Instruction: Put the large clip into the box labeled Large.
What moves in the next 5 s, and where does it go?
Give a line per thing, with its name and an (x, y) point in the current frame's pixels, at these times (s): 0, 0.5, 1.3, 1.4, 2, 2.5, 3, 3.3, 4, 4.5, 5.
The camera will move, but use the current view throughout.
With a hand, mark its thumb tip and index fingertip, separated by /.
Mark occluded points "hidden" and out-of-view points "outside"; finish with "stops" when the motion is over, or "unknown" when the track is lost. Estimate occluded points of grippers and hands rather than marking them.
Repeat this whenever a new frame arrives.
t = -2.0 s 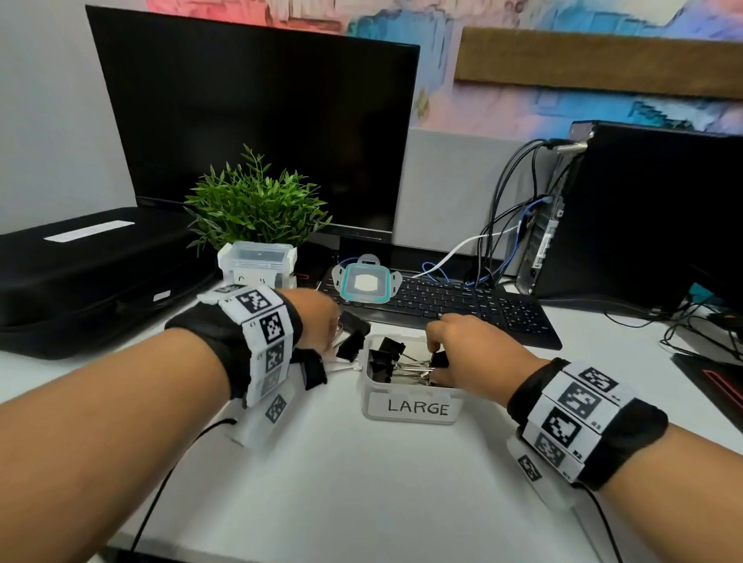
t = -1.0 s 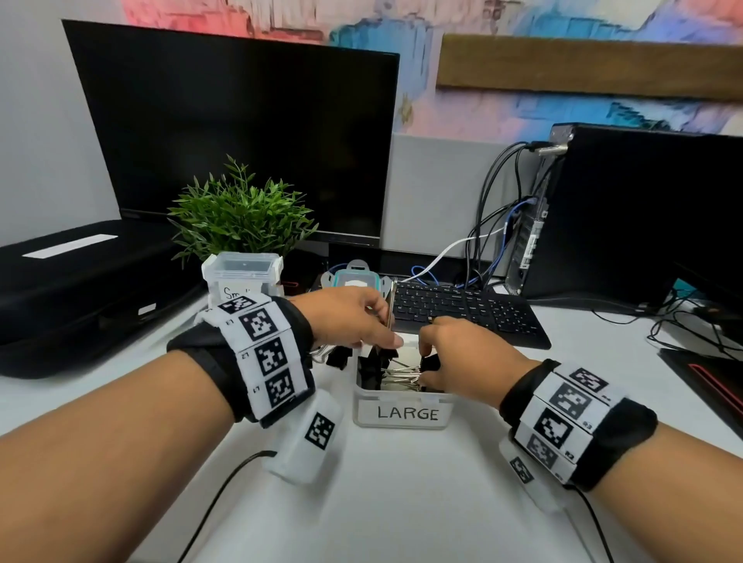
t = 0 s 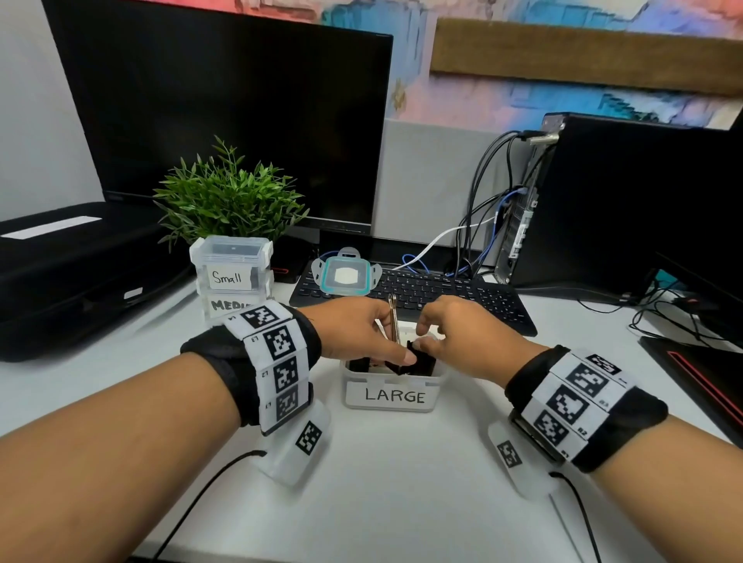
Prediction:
large black binder clip: (396, 345) (393, 340) (403, 353) (408, 350) (401, 352) (397, 350) (407, 345) stops
left hand: (419, 362)/(392, 347) (410, 357)/(391, 339) (356, 349)/(378, 349) (357, 351)/(374, 343) (364, 356)/(384, 325) (377, 360)/(384, 327) (373, 362)/(382, 330) (372, 357)/(383, 328) (374, 354)/(373, 332) (386, 359)/(373, 329) (383, 354)/(374, 329)
right hand: (412, 343)/(415, 335) (394, 376)/(393, 350) (417, 343)/(408, 339) (424, 341)/(413, 340) (419, 356)/(394, 364) (423, 354)/(402, 366) (401, 362)/(391, 331) (401, 364)/(404, 332) (402, 360)/(385, 330) (403, 359)/(400, 337) (399, 361)/(400, 338)

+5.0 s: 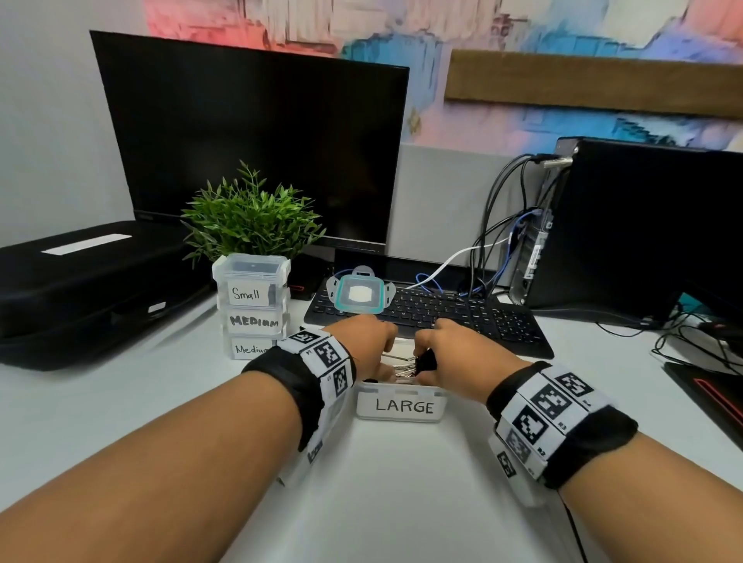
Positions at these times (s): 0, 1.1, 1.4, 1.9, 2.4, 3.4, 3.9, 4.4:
large black binder clip: hidden (300, 363) (311, 368) (323, 349) (393, 337) (394, 351) (393, 352) (397, 342)
left hand: (395, 373)/(387, 348) (323, 334)/(329, 327) (314, 385)/(318, 357) (315, 360)/(320, 350) (388, 334)/(398, 329) (387, 342)/(396, 343) (388, 345)/(395, 338) (398, 345)/(402, 330)
right hand: (412, 381)/(413, 357) (420, 375)/(414, 350) (419, 375)/(414, 351) (419, 378)/(415, 349) (417, 379)/(415, 350) (421, 381)/(416, 351) (443, 371)/(415, 351) (440, 364)/(415, 346)

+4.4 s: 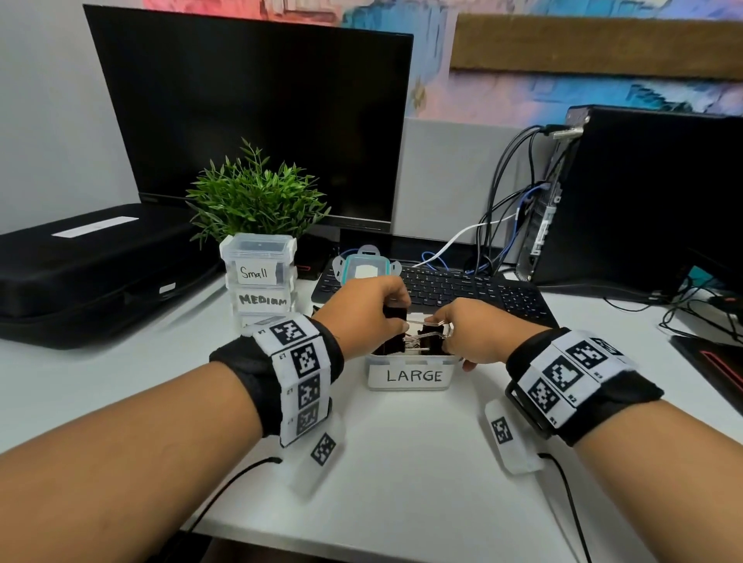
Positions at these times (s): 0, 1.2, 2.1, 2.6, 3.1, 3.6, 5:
large black binder clip: (404, 318) (427, 338) (425, 344) (426, 339) stops
left hand: (405, 321)/(409, 306) (398, 333)/(398, 342) (390, 350)/(405, 329) (396, 355)/(397, 318) (404, 353)/(392, 329) (409, 352)/(390, 326) (392, 345)/(395, 348)
right hand: (446, 339)/(422, 322) (437, 342)/(427, 329) (425, 358)/(433, 355) (426, 353)/(439, 347) (425, 357)/(412, 330) (422, 356)/(417, 330) (427, 351)/(410, 343)

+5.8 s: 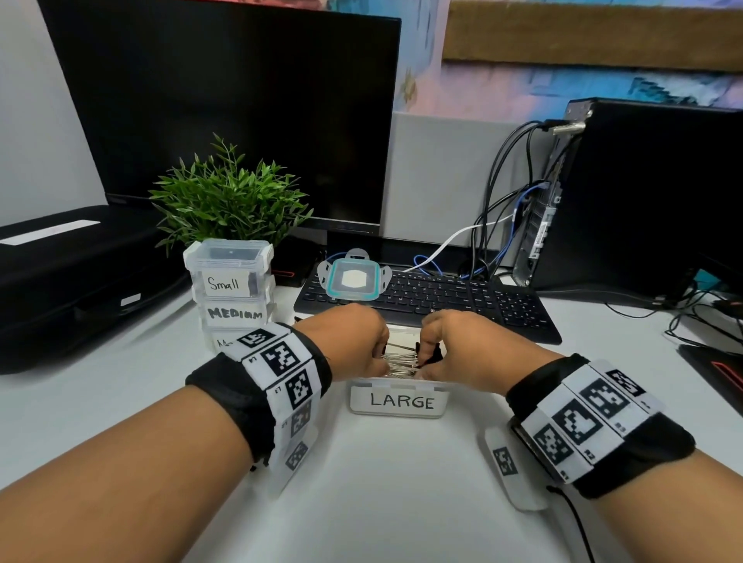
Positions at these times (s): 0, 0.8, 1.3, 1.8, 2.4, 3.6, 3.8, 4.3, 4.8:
large black binder clip: hidden hidden hidden hidden hidden hidden (332, 332) (379, 311) (392, 332)
left hand: (389, 364)/(369, 360) (392, 367)/(402, 341) (390, 366)/(385, 338) (391, 363)/(384, 342) (393, 364)/(394, 337) (331, 338)/(312, 334) (329, 317)/(313, 346) (398, 293)/(397, 313) (418, 326)/(409, 340)
right hand: (411, 375)/(423, 370) (415, 375)/(426, 355) (414, 374)/(414, 342) (412, 372)/(412, 347) (412, 371)/(410, 348) (414, 369)/(413, 321) stops

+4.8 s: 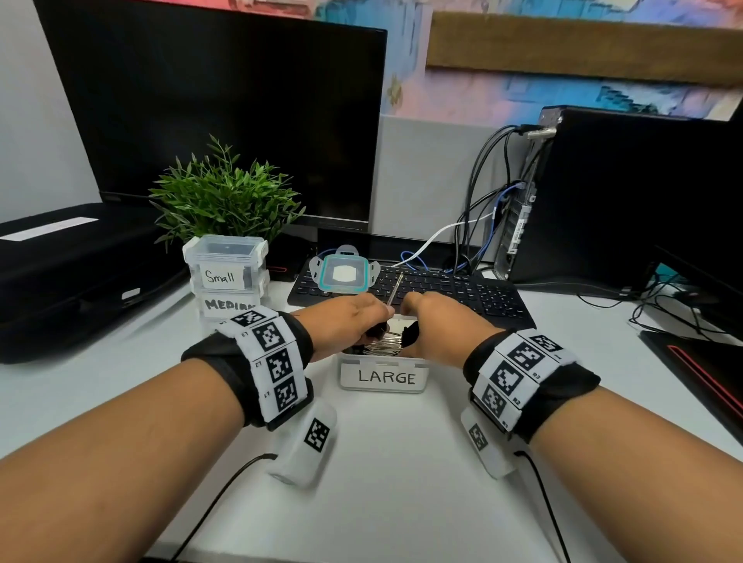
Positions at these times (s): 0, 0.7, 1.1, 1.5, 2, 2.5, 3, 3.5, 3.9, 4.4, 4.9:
large black binder clip: (381, 319) (393, 314) (397, 334) (394, 334) (389, 337) (380, 344) (385, 339) (407, 334) (419, 337) stops
large black binder clip: (332, 318) (332, 318) (332, 318) (332, 318) (332, 318) (332, 318) (332, 318) (332, 318) (332, 318) (341, 317) (327, 348)
left hand: (404, 312)/(396, 326) (402, 321)/(392, 321) (367, 326)/(377, 300) (374, 348)/(380, 334) (363, 341)/(373, 343) (363, 342)/(364, 332) (365, 349)/(373, 346) (366, 347)/(372, 347) (343, 299)/(350, 303) (333, 325)/(346, 300) (322, 336)/(318, 324)
right hand: (399, 352)/(402, 313) (388, 292)/(401, 312) (397, 295)/(399, 306) (391, 293)/(393, 306) (381, 299)/(380, 310) (384, 342)/(374, 345) (397, 344)/(391, 352) (395, 354)/(407, 315) (402, 354)/(410, 318) (410, 354)/(418, 317) (410, 354)/(419, 317)

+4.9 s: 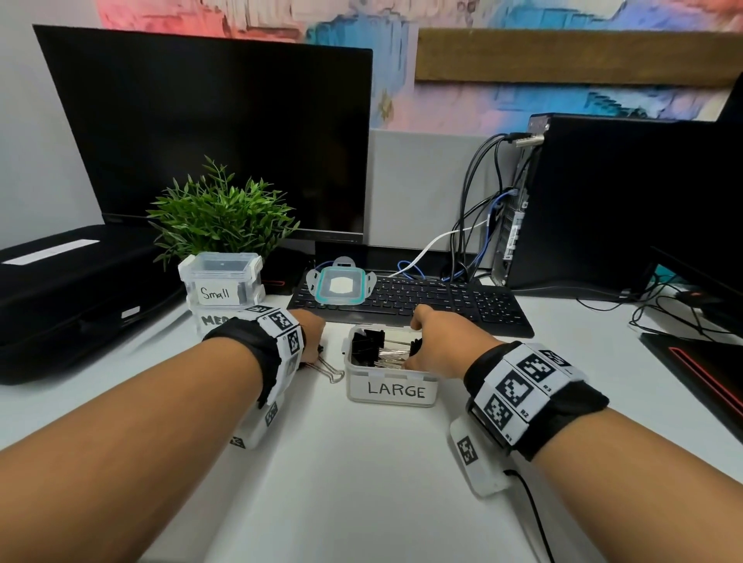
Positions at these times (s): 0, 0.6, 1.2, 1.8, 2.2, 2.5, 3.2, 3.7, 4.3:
large black binder clip: (322, 360) (354, 316) (377, 347) (392, 345) (402, 344) (405, 346) (401, 344) (410, 353) (405, 345)
clear plastic box labeled LARGE: (392, 370) (395, 369) (397, 370) (397, 369) (399, 370) (403, 371) (411, 378) stops
left hand: (317, 349)/(314, 337) (364, 313)/(377, 303) (383, 316)/(384, 316) (400, 343)/(404, 341) (404, 347)/(408, 337) (406, 348)/(408, 339) (411, 350)/(405, 337) (418, 348)/(410, 338) (400, 354)/(415, 327)
right hand: (404, 363)/(413, 326) (404, 361)/(413, 325) (405, 362)/(413, 328) (401, 362)/(413, 327) (404, 364)/(414, 328) (413, 354)/(415, 331) (436, 372)/(422, 334) (438, 375)/(428, 337) (436, 376)/(429, 339)

